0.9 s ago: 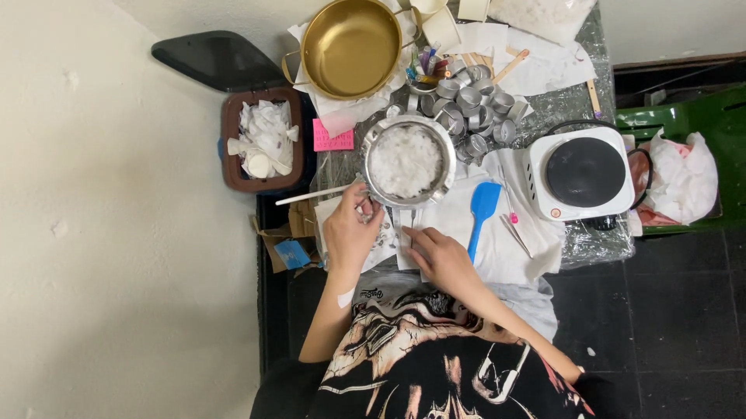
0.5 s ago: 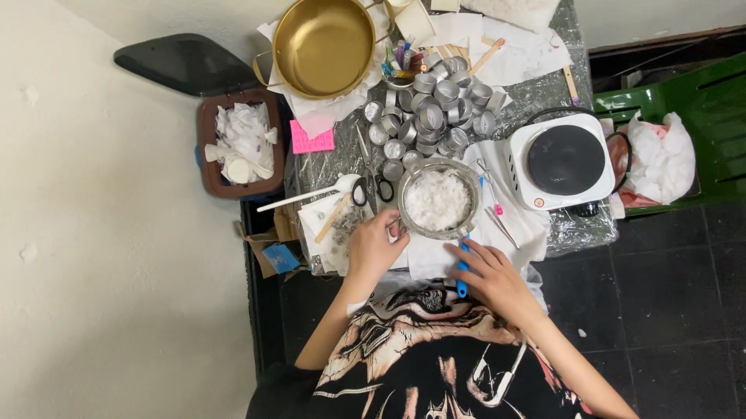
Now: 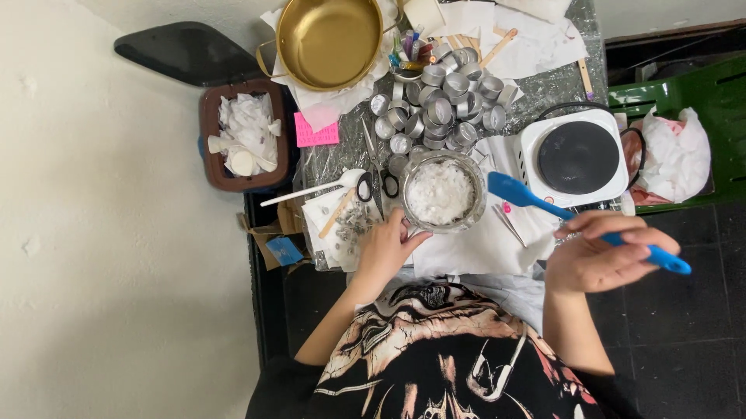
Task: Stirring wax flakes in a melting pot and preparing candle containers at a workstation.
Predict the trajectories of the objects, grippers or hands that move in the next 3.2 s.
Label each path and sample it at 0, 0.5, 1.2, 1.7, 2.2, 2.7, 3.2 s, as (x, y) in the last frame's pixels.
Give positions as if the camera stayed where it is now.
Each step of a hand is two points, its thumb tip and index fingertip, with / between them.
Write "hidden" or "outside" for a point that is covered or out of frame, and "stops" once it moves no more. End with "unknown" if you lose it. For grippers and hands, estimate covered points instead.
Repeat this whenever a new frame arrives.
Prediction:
steel melting pot with white wax flakes: (442, 192) (455, 205) (457, 203) (463, 202) (464, 207) stops
blue silicone spatula: (565, 215) (515, 198) (485, 215) (482, 218) (482, 215) (485, 205) (500, 201)
left hand: (430, 236)/(403, 226) (436, 248)/(414, 229) (437, 244)/(415, 231) stops
right hand: (644, 250)/(626, 233) (553, 193)/(542, 192) (505, 237)/(498, 228) (500, 237)/(495, 224) (500, 221)/(493, 214) (494, 204)/(489, 200) (524, 191)/(516, 190)

